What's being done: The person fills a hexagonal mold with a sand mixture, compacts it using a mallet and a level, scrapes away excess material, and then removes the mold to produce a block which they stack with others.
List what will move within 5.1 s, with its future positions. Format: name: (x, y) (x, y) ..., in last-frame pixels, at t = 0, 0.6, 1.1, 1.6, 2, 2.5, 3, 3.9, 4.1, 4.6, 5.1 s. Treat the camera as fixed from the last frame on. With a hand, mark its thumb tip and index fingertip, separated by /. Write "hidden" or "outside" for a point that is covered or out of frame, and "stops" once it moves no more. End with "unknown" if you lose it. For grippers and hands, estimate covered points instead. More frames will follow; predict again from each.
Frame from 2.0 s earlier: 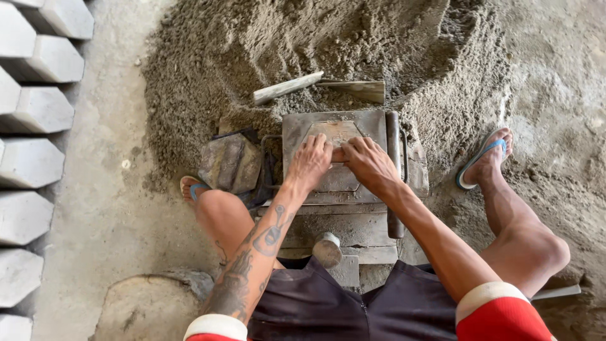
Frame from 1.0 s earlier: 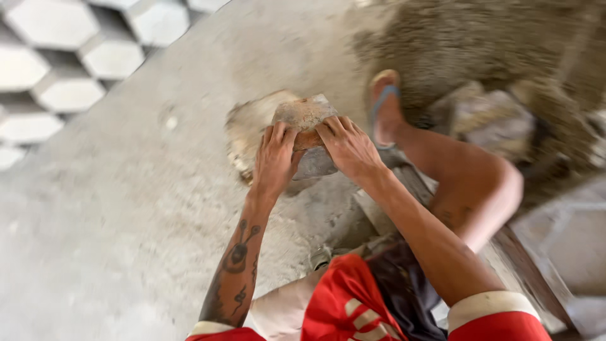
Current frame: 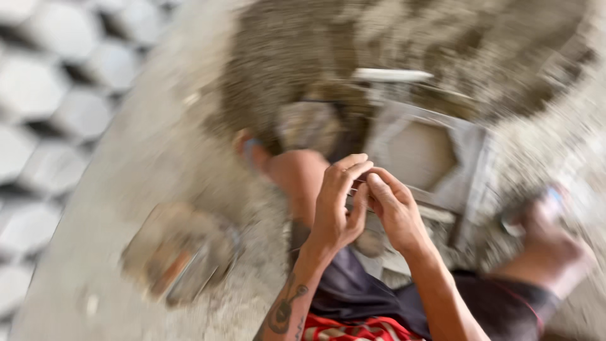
flat rectangular metal scraper: hidden outside outside outside (529, 212) (451, 135) (372, 162) (403, 160) (399, 162) (443, 168) (428, 142)
left hand: (364, 185)/(372, 164) outside outside/(514, 337) outside (474, 149)/(481, 145) (383, 109)/(386, 114) (360, 95)/(370, 95) (360, 102)/(368, 103) (359, 100)/(369, 101) (380, 110)/(386, 121) (389, 114)/(394, 118)
right hand: (374, 181)/(360, 170) outside outside outside outside (452, 138)/(450, 138) (370, 163)/(374, 172) (414, 157)/(418, 169) (401, 163)/(410, 171) (446, 165)/(447, 181) (437, 171)/(436, 159)

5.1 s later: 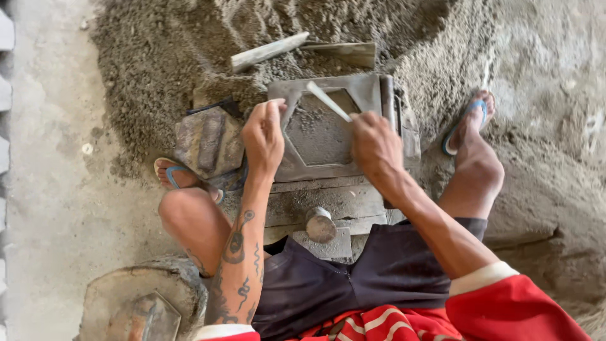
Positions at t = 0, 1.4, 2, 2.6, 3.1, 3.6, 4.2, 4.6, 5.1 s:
flat rectangular metal scraper: (339, 108) (409, 286) (415, 283) (552, 261) (491, 159) (384, 128) (297, 134) (334, 125) (397, 141)
left hand: (273, 103)/(285, 102) (504, 251)/(485, 248) (507, 251)/(485, 249) (583, 204)/(572, 200) (437, 115)/(453, 83) (307, 120)/(302, 96) (248, 119)/(252, 84) (256, 119)/(260, 89) (280, 105)/(283, 78)
right hand: (357, 136)/(353, 122) (405, 288)/(402, 284) (413, 279)/(412, 277) (538, 266)/(539, 269) (478, 178)/(477, 176) (375, 151)/(377, 139) (302, 151)/(317, 156) (331, 133)/(350, 141) (398, 144)/(407, 162)

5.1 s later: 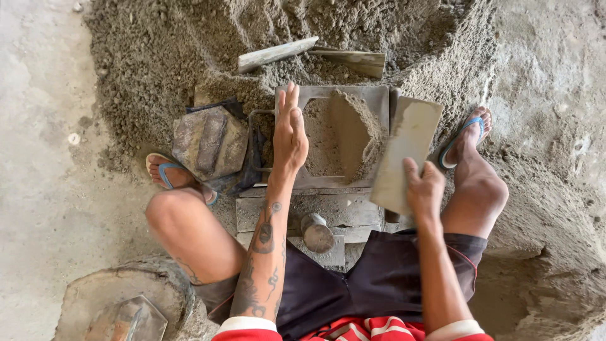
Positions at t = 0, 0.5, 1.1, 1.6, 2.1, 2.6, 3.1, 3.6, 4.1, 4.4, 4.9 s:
flat rectangular metal scraper: (406, 155) (352, 117) (355, 136) (340, 136) (304, 139) (514, 215) (491, 292) (497, 294) stops
left hand: (293, 111)/(295, 83) (289, 120)/(286, 87) (272, 114)/(280, 82) (316, 120)/(305, 94) (296, 114)/(296, 89) (594, 214)/(579, 167) (536, 240)/(506, 233) (561, 251)/(539, 251) (546, 249)/(531, 241) outside/(596, 175) (312, 136)/(281, 112)
right hand: (406, 158)/(414, 176) (365, 134)/(354, 120) (378, 139)/(381, 139) (348, 141)/(344, 155) (317, 140)/(320, 161) (535, 232)/(525, 256) (503, 289)/(498, 302) (546, 283)/(520, 266) outside/(601, 265) (591, 211)/(585, 200) (356, 136)/(386, 120)

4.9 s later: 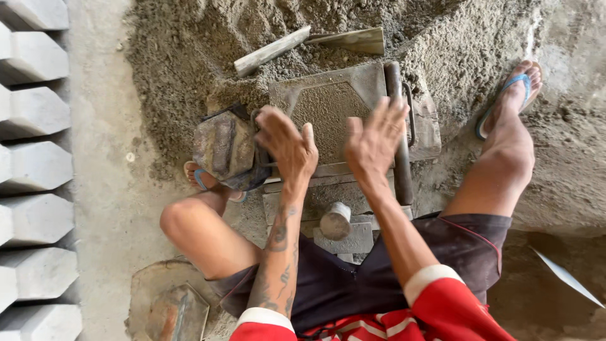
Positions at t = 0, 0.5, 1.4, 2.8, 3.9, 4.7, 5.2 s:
hexagonal press lid with thick gray handle: (224, 146) (224, 146) (224, 146) (283, 118) (331, 121) stops
metal pipe mallet: (399, 134) (399, 134) (399, 134) (399, 134) (399, 134) (398, 132) (336, 147)
left hand: (308, 123)/(275, 105) (282, 131)/(254, 106) (274, 114)/(264, 93) (285, 136)/(275, 108) (311, 128)/(333, 111) (290, 120)/(246, 119) (289, 119)/(239, 119)
right hand: (354, 117)/(384, 95) (378, 107)/(396, 73) (304, 87)/(291, 82) (298, 132)/(286, 107) (344, 137)/(341, 111) (406, 139)/(397, 160) (335, 158)/(339, 193)

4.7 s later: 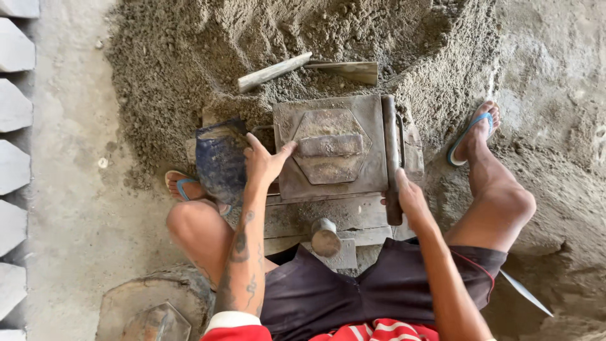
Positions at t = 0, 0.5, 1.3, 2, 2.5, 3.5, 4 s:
metal pipe mallet: (391, 159) (340, 172) (340, 167) (371, 182) (365, 148) (332, 187) (406, 197)
left hand: (294, 142)/(247, 136) (294, 141)/(240, 136) (297, 150)/(241, 132) (298, 158)/(268, 113) (313, 173)/(307, 119) (313, 174)/(301, 121) (301, 172)/(303, 121)
right hand: (399, 167)/(389, 185) (339, 182)/(342, 214) (347, 171)/(342, 203) (371, 181)/(367, 217) (364, 186)/(351, 213) (336, 189)/(332, 222) (411, 197)/(398, 229)

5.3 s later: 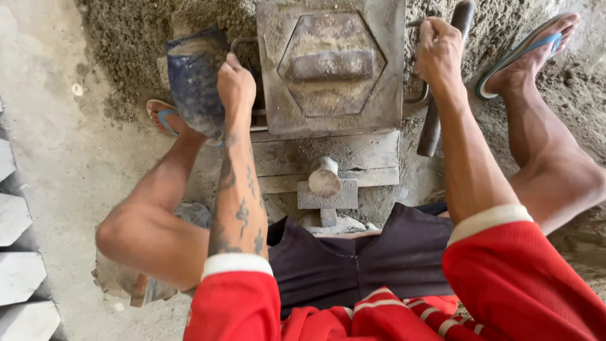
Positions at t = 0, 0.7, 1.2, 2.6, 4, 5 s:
hexagonal press lid with thick gray handle: (331, 65) (332, 191) (335, 205) (330, 191) (281, 172) (158, 82)
square metal mold with hexagonal cavity: (331, 66) (333, 187) (329, 182) (322, 169) stops
left hand: (228, 54)/(242, 69) (243, 171)/(250, 180) (261, 163)/(270, 172) (318, 197)/(327, 180) (277, 178)/(281, 154) (250, 108)/(233, 60)
right hand: (425, 22)/(413, 29) (414, 152)/(409, 155) (392, 154)/(387, 168) (339, 203)/(333, 179) (297, 177)/(288, 155) (262, 82)/(243, 74)

